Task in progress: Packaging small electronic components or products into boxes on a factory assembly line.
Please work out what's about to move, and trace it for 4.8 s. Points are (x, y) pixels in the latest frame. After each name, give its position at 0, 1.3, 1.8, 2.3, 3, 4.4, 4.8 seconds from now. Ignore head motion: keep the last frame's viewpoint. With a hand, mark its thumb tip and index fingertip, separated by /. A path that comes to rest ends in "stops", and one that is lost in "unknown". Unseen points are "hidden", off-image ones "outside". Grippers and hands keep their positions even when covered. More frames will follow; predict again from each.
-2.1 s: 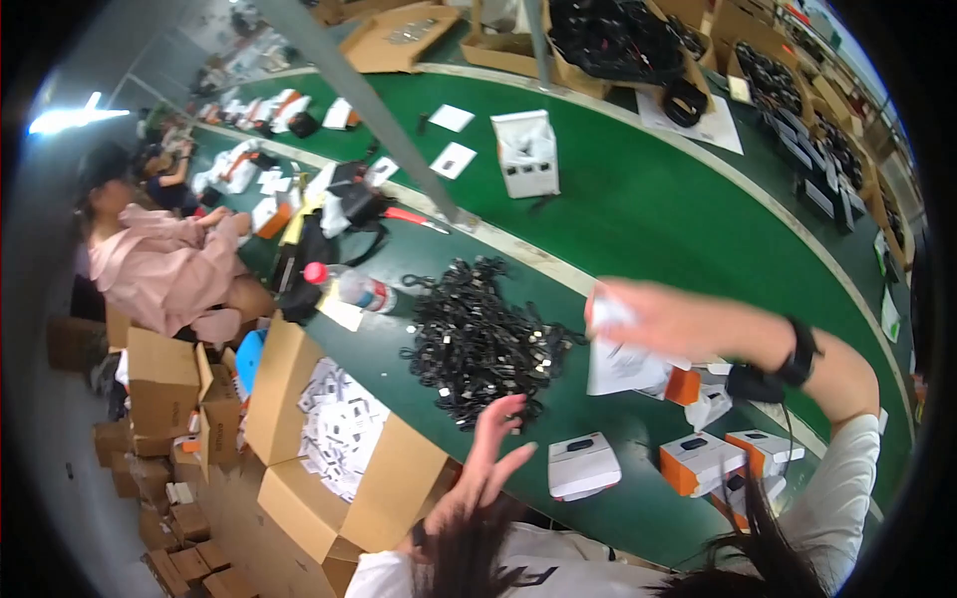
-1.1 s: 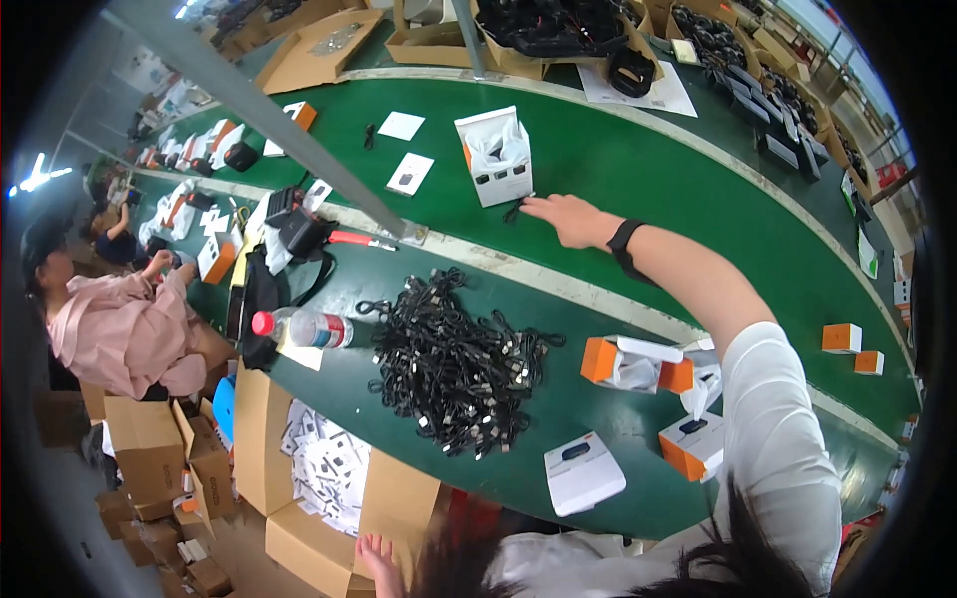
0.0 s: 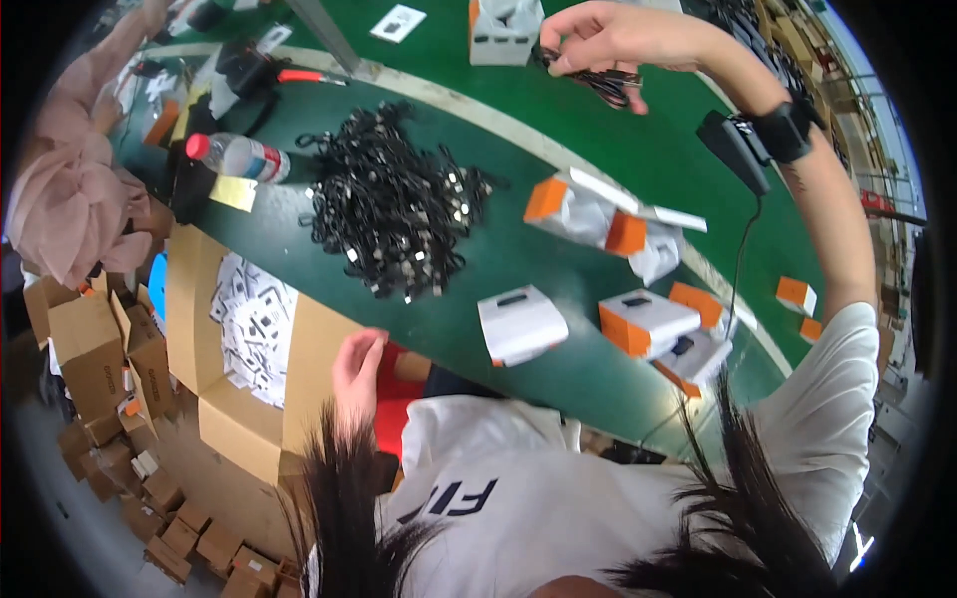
white and orange box with plastic liner: (504, 30) (544, 49) (431, 279) (522, 296) (511, 293) stops
white printed manual: (398, 22) (398, 22) (398, 22) (398, 22) (464, 49) (461, 121) (447, 189)
left hand: (379, 344)/(379, 334) (400, 338)/(404, 332) (474, 321)/(440, 275) (500, 318)/(488, 277) (424, 351)/(417, 310) (428, 288)/(402, 258) (448, 209)/(449, 202)
right hand: (558, 74)/(557, 69) (574, 68)/(557, 55) (514, 288)/(501, 283) (554, 97)/(541, 74) (464, 79)/(465, 44) (492, 143)/(455, 130) (481, 211)/(444, 182)

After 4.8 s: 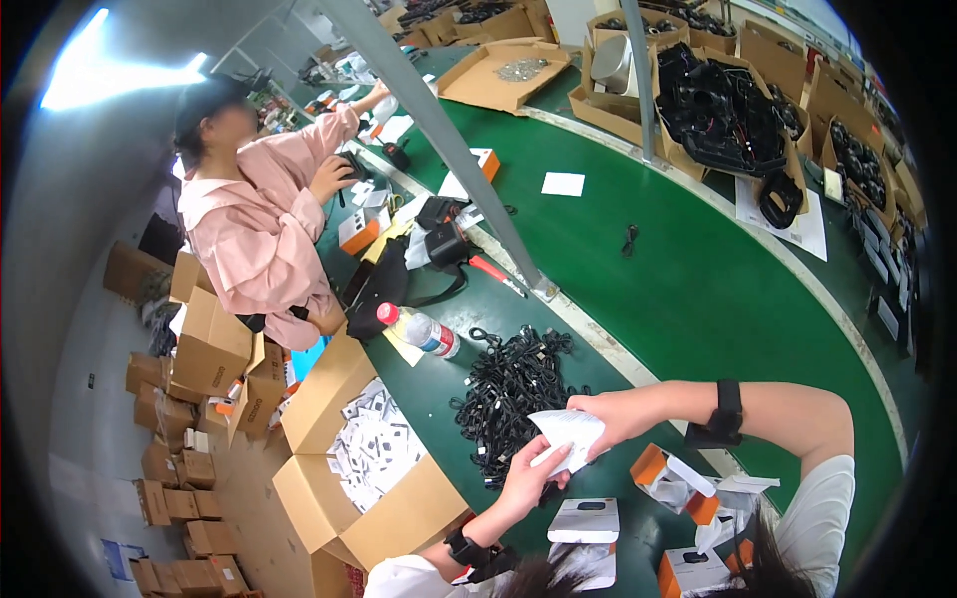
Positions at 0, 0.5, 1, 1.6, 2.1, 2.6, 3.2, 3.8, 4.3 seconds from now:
white printed manual: (567, 438) (371, 487) hidden hidden hidden hidden hidden hidden hidden
white paper booklet: (562, 184) (562, 184) (562, 184) (562, 184) (589, 217) (597, 218) (603, 268) hidden (414, 532)
coiled black USB cable: (630, 239) (630, 239) (633, 254) (595, 220) (592, 225) (596, 213) (566, 266) (567, 547) outside
left hand: (565, 448)/(569, 439) (372, 500)/(360, 505) (337, 497)/(342, 508) (353, 499)/(360, 498) (357, 496)/(367, 494) (365, 495)/(368, 494) (401, 493)/(400, 486) (484, 559)/(487, 537) (399, 498)/(386, 485)
right hand: (588, 461)/(570, 422) (661, 282)/(637, 251) (660, 265)/(653, 263) (625, 239)/(608, 224) (608, 244)/(605, 223) (613, 245)/(623, 234) (647, 265)/(654, 256) outside outside

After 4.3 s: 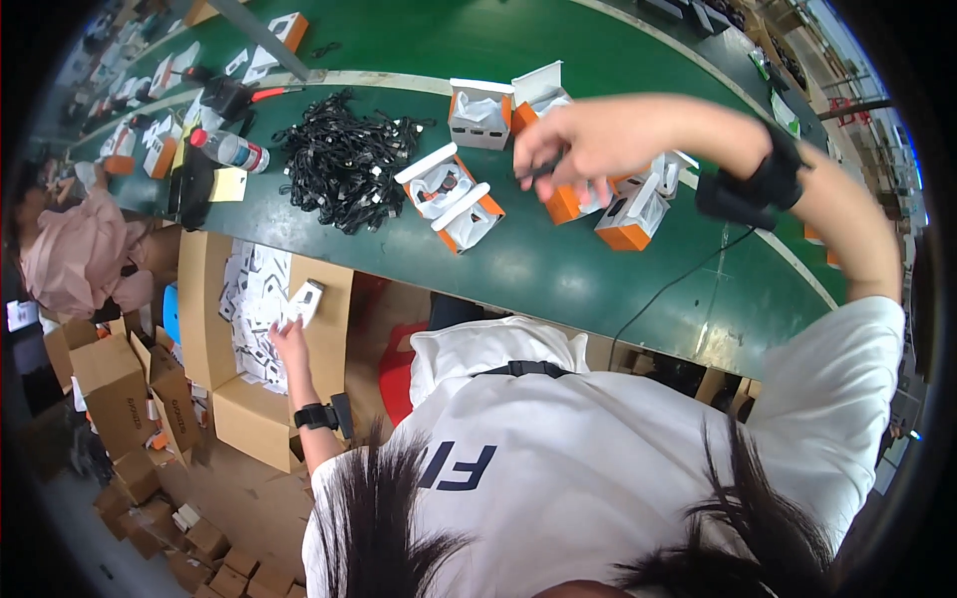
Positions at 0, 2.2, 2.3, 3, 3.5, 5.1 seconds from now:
white and orange box with plastic liner: (435, 181) (435, 181) (435, 181) (435, 181) (435, 181) (485, 190)
white and orange product box: (468, 218) (465, 217) (463, 217) (466, 218) (464, 214) (503, 235)
left hand: (292, 318)/(278, 320) (462, 243)/(454, 232) (460, 244)/(454, 234) (452, 258)/(439, 228) (448, 250)/(451, 238) (467, 215)/(458, 181)
right hand: (567, 181)/(535, 177) (488, 222)/(481, 206) (488, 218)/(483, 201) (486, 227)/(481, 214) (485, 227)/(478, 219) (505, 260)/(507, 223)

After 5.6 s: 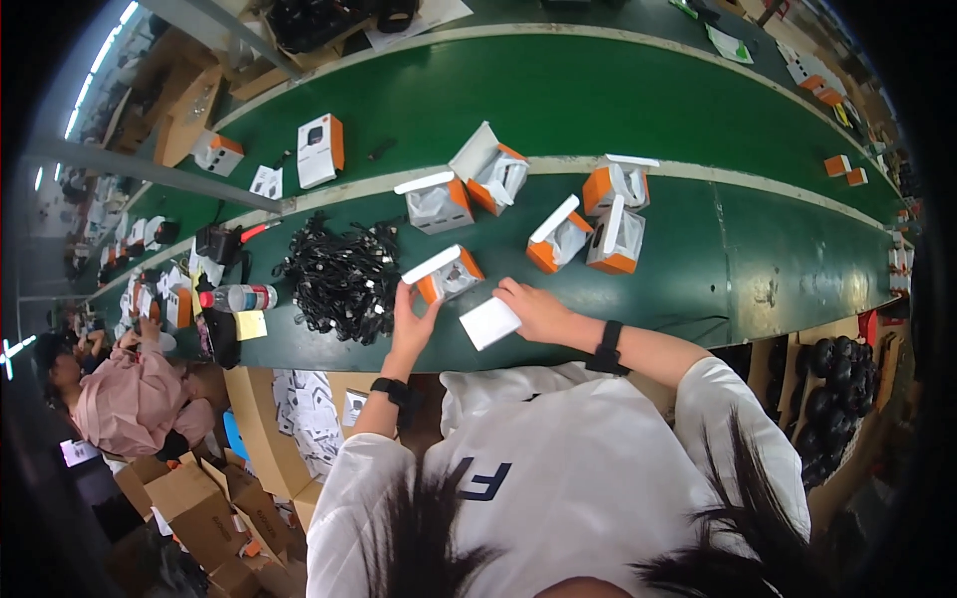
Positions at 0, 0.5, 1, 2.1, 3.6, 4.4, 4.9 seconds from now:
white and orange product box: (490, 321) (564, 50) (564, 87) (614, 83) stops
white and orange product box: (320, 151) (320, 151) (320, 151) (319, 159) (413, 336) (430, 337) (430, 337)
pair of white printed manuals: (266, 182) (266, 182) (266, 182) (266, 182) (266, 182) (266, 182) (339, 163)
coiled black USB cable: (381, 149) (381, 149) (381, 149) (397, 108) hidden hidden hidden
left hand: (440, 298)/(421, 273) (442, 312)/(442, 292) (344, 252)/(338, 243) (296, 158)/(300, 154) (391, 347)/(390, 343) (302, 233)/(301, 237) (366, 174)/(319, 171)
right hand: (519, 327)/(498, 295) (601, 74)/(591, 27) (609, 103)/(584, 65) (426, 124)/(430, 117) (437, 256)/(425, 243) (459, 161)/(445, 148) (691, 367)/(696, 329)

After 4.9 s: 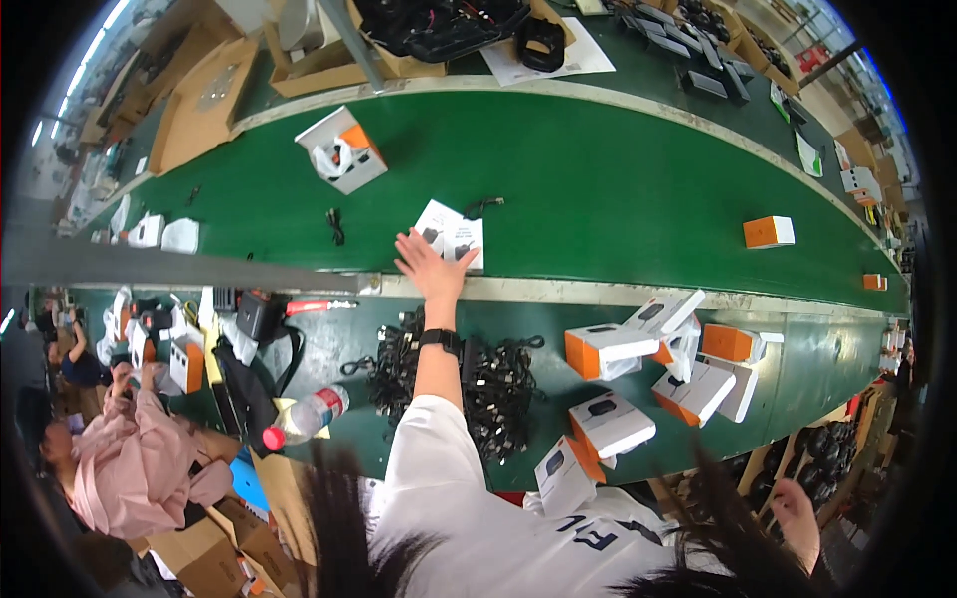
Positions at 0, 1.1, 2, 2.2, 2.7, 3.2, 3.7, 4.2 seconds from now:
white and orange box with plastic liner: (342, 151) (342, 151) (342, 151) (342, 151) (342, 151) (342, 151) (440, 147) (478, 141)
pair of white printed manuals: (450, 235) (382, 490) hidden hidden hidden hidden hidden hidden
coiled black USB cable: (483, 206) (483, 206) (515, 223) (414, 218) (421, 212) hidden hidden hidden
coiled black USB cable: (335, 226) (335, 226) (335, 226) (335, 226) (419, 238) hidden hidden hidden
left hand: (475, 251)/(410, 230) (390, 497)/(370, 480) (423, 504)/(417, 501) (419, 509)/(413, 508) (431, 515)/(427, 514) (421, 508)/(421, 505) (501, 325)/(501, 318) (421, 471)/(419, 464)
right hand: (774, 512)/(781, 486) (765, 452)/(757, 422) (526, 221)/(519, 215) (429, 220)/(412, 212) (433, 225)/(424, 225) (491, 363)/(462, 361) (422, 154)/(423, 157) (472, 143)/(460, 137)

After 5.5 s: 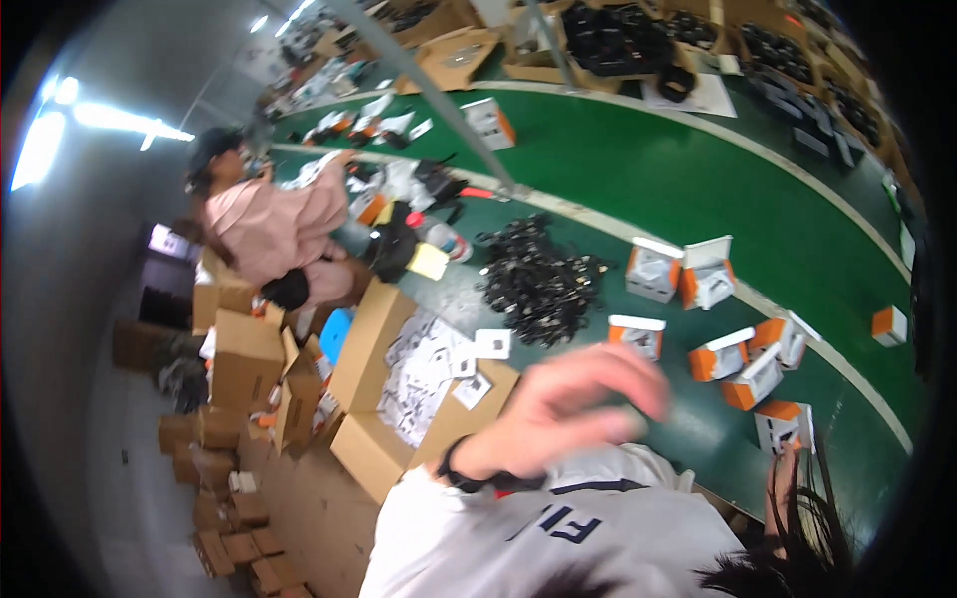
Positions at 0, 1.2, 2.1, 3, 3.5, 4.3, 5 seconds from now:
white and orange product box: (636, 336) (636, 336) (636, 336) (636, 336) (636, 336) (636, 336) (587, 364)
white and orange box with plastic liner: (489, 124) (489, 124) (489, 124) (489, 124) (496, 131) (529, 113) (681, 423)
left hand: (628, 431)/(654, 411) (582, 452)/(595, 450) (477, 376)/(440, 369) (482, 390)/(463, 380) (423, 423)/(411, 422) (440, 375)/(436, 368) (572, 384)/(576, 350)
right hand: (779, 458)/(786, 442) (667, 388)/(644, 354) (676, 378)/(660, 337) (608, 270)/(611, 255) (525, 160)/(518, 144) (542, 98)/(550, 90) (669, 461)/(671, 456)

